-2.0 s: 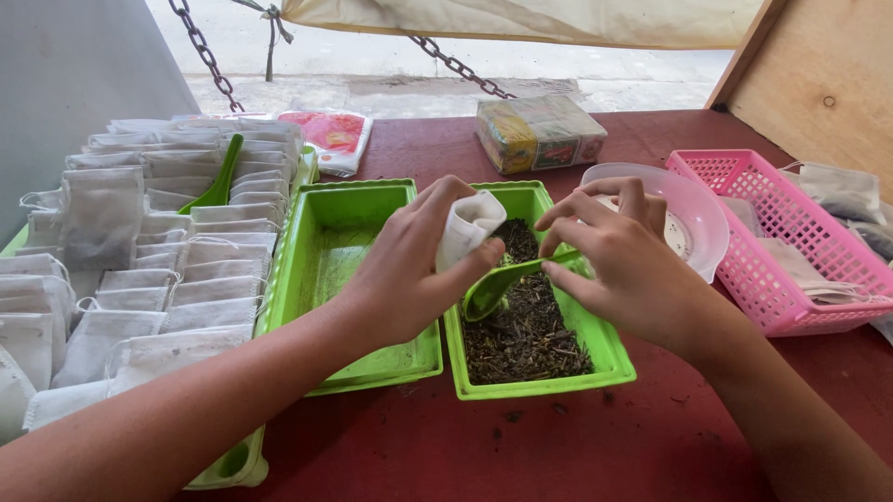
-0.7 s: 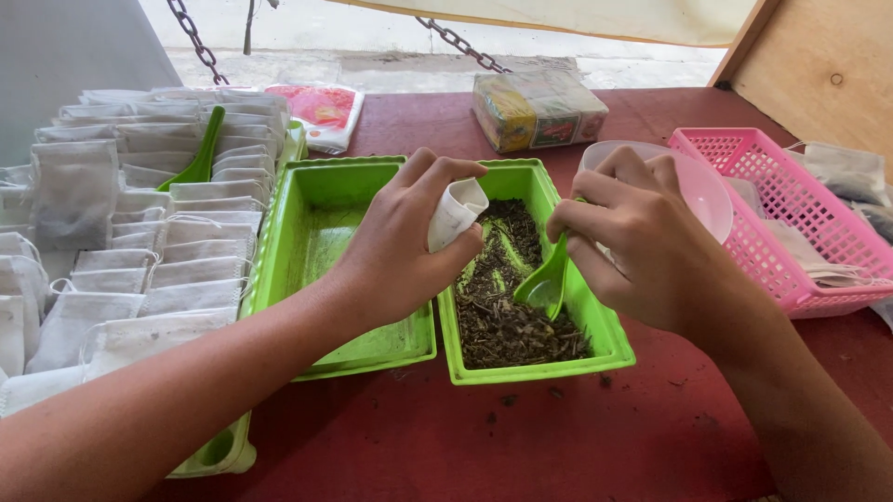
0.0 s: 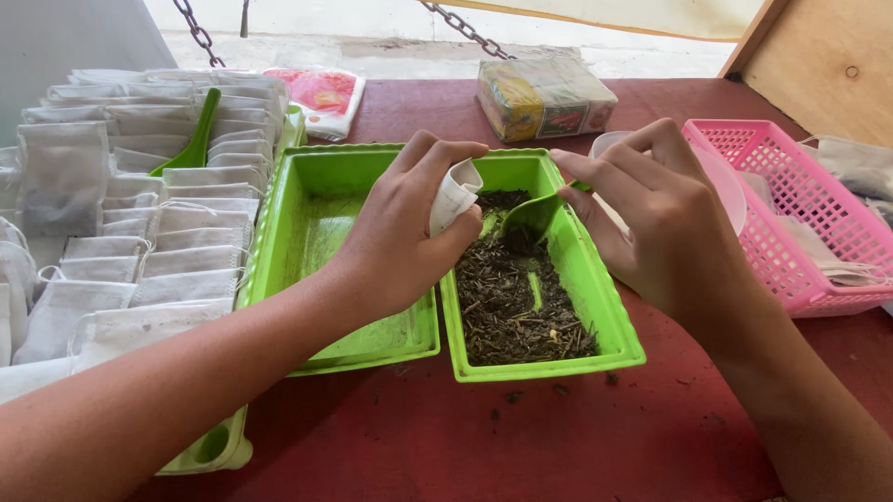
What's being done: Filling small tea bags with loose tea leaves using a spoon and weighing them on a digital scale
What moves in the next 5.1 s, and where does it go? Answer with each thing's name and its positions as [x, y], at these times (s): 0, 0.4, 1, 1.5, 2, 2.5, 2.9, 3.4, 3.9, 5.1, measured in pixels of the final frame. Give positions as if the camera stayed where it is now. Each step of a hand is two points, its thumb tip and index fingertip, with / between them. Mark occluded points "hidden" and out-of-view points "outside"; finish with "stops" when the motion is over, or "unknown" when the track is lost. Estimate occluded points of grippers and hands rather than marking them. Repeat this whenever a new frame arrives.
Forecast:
white drawstring tea bag: [453, 197] [453, 195] [453, 195] [453, 194] [453, 195] [455, 204] [460, 212] [459, 212] [459, 211] [475, 244]
green plastic spoon: [537, 213] [510, 201] [498, 230] [509, 185] [500, 210] [530, 203] [511, 255] [528, 286] [533, 278] [560, 221]
left hand: [475, 210]/[486, 155] [473, 207]/[484, 153] [473, 208]/[485, 157] [474, 206]/[483, 153] [473, 210]/[485, 159] [471, 225]/[481, 165] [472, 234]/[483, 176] [474, 234]/[482, 177] [472, 235]/[482, 176] [500, 272]/[504, 220]
right hand: [560, 196]/[555, 155] [536, 217]/[532, 199] [547, 211]/[541, 201] [544, 210]/[542, 185] [553, 217]/[525, 209] [581, 194]/[565, 187] [564, 228]/[548, 234] [564, 249]/[546, 264] [565, 238]/[547, 254] [628, 175]/[608, 194]

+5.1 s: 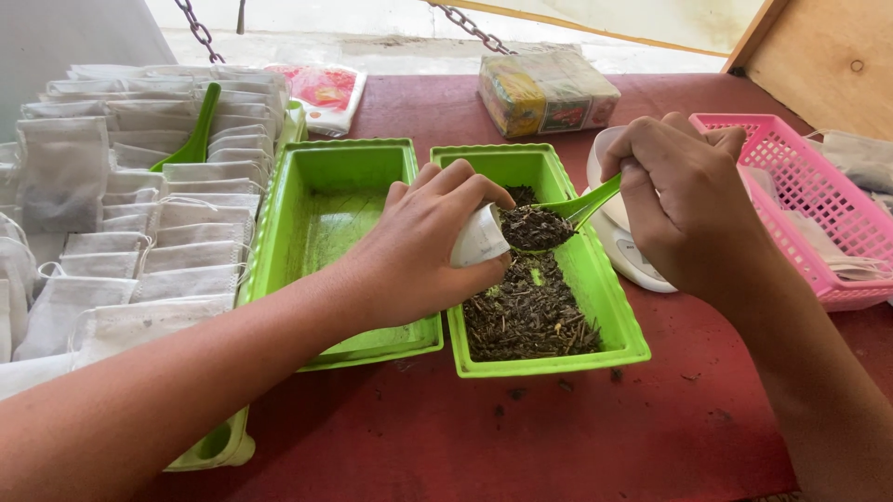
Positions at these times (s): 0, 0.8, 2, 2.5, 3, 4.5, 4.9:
white drawstring tea bag: [479, 237] [468, 218] [465, 218] [466, 215] [468, 218] [462, 202] [428, 220]
green plastic spoon: [565, 213] [565, 196] [569, 192] [572, 190] [572, 195] [606, 105] [536, 238]
left hand: [504, 266]/[508, 213] [483, 246]/[482, 199] [478, 244]/[475, 201] [477, 245]/[478, 197] [482, 243]/[481, 201] [513, 217]/[506, 192] [438, 184]/[493, 176]
right hand: [634, 167]/[613, 186] [631, 157]/[602, 167] [632, 146]/[605, 154] [636, 142]/[604, 152] [642, 152]/[607, 165] [645, 116]/[662, 138] [561, 213]/[572, 221]

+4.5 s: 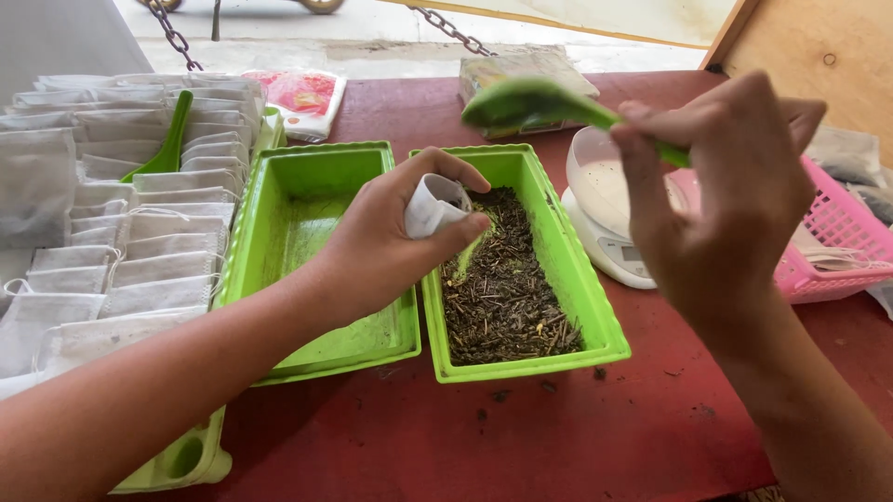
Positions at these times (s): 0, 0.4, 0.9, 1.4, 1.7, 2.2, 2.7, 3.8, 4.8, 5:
white drawstring tea bag: [435, 206] [397, 227] [464, 220] [480, 189] [481, 174] [487, 184] [489, 194] [514, 158] [668, 156] [663, 169]
green plastic spoon: [565, 106] [510, 241] [509, 255] stops
left hand: [487, 221]/[480, 195] [406, 189]/[463, 179] [487, 207]/[487, 154] [500, 241]/[484, 143] [493, 232]/[499, 195] [489, 236]/[486, 214] [503, 251]/[502, 205] [501, 213]/[496, 217] [627, 161]/[608, 145] [587, 139]/[575, 120]
right hand: [612, 115]/[630, 138] [539, 214]/[550, 223] [495, 260]/[487, 223] [520, 208]/[521, 196] [522, 203]/[518, 191] [525, 201]/[506, 161] [543, 189]/[539, 171] [529, 197]/[546, 214] [659, 170]/[672, 146] [667, 164]/[695, 101]

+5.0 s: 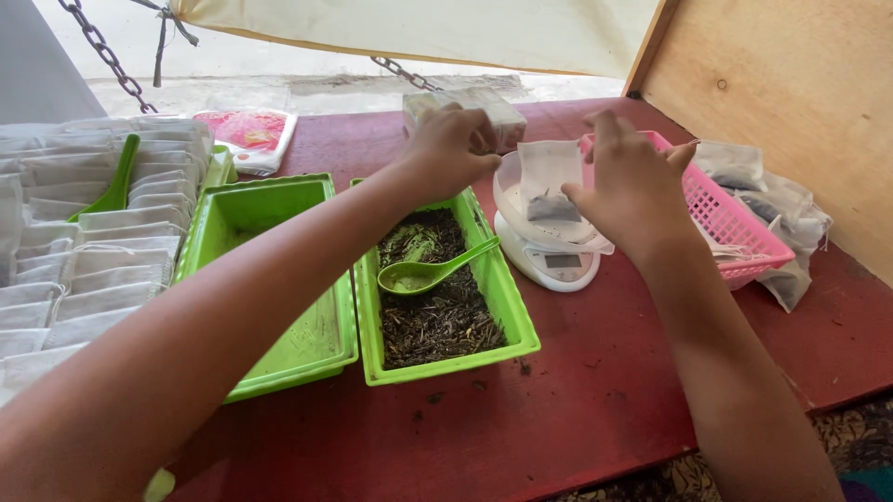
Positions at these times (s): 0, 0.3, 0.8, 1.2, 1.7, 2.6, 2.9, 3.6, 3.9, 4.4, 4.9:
left hand: [504, 166]/[494, 150] [448, 164]/[448, 165] [470, 177]/[489, 165] [480, 202]/[500, 188] [482, 205]/[502, 190] [486, 214]/[502, 200] [487, 215]/[504, 201] [490, 220]/[502, 200] [491, 223]/[507, 200] [491, 225]/[508, 200] [485, 206]/[504, 185]
right hand: [571, 186]/[587, 132] [577, 157]/[584, 141] [598, 136]/[604, 148] [597, 159]/[599, 163] [585, 164]/[586, 171] [584, 168]/[583, 174] [583, 169]/[582, 175] [581, 173]/[582, 178] [577, 177]/[579, 183] [565, 189]/[572, 187] [568, 185]/[565, 181]

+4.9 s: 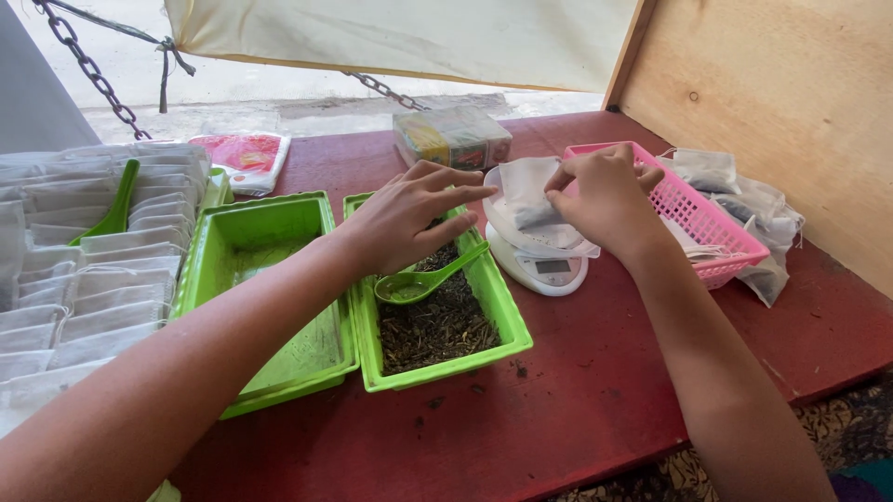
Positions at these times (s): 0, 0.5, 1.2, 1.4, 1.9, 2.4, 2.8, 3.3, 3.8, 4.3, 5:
white drawstring tea bag: [532, 194] [494, 142] outside outside outside outside stops
white drawstring tea bag: hidden hidden hidden hidden hidden [697, 217] [697, 217] [684, 205] [676, 95] [376, 156] [294, 155]
left hand: [477, 215]/[494, 194] [490, 191]/[481, 173] outside outside outside [477, 226]/[477, 188] [644, 193]/[627, 194] [651, 209]/[652, 199] [621, 132]/[631, 115] [366, 193]/[364, 152] [358, 223]/[348, 173]
right hand: [555, 193]/[552, 189] [521, 160]/[517, 153] [67, 334]/[20, 340] outside [174, 213]/[171, 217] [681, 164]/[675, 159] [667, 217]/[654, 216] [666, 197]/[657, 195] [674, 129]/[708, 72] [436, 240]/[433, 197] [423, 250]/[435, 218]

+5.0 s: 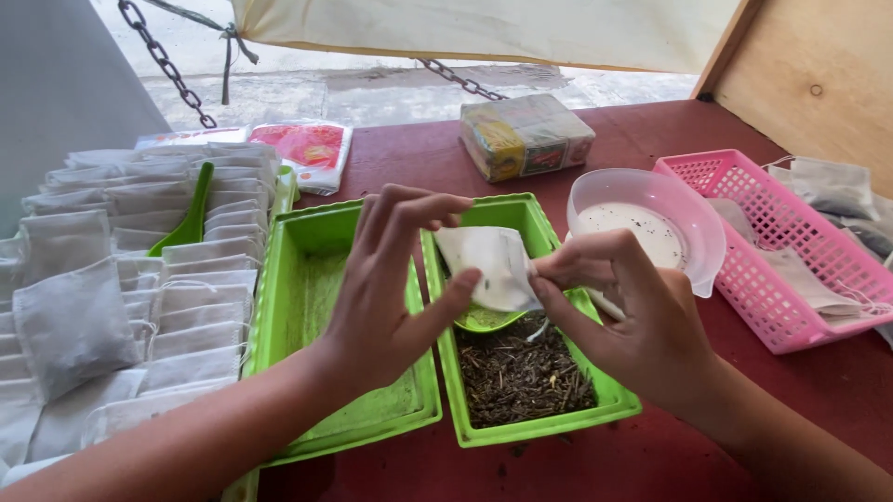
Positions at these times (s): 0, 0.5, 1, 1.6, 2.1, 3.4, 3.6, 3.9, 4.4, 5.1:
green plastic spoon: [491, 319] [491, 319] [491, 319] [491, 319] [491, 319] [508, 301] [487, 347] [513, 298] [552, 333] [529, 340]
white drawstring tea bag: [488, 268] [463, 322] [478, 310] [471, 298] [470, 312] [443, 297] [441, 297] [440, 305] [445, 316] [449, 314]
left hand: [475, 274]/[466, 215] [480, 279]/[486, 275] [517, 354]/[512, 217] [484, 333]/[502, 216] [481, 316]/[499, 265] [470, 309]/[475, 213] [472, 310]/[473, 227] [479, 309]/[482, 238] [481, 311]/[489, 248] [481, 317]/[489, 247]
right hand: [536, 297]/[557, 265] [524, 308]/[512, 312] [529, 303]/[515, 299] [525, 311]/[511, 279] [542, 282]/[527, 282] [538, 318]/[514, 303] [547, 326]/[515, 324] [562, 279]/[536, 274] [557, 309]/[554, 312] [528, 320]/[516, 321]

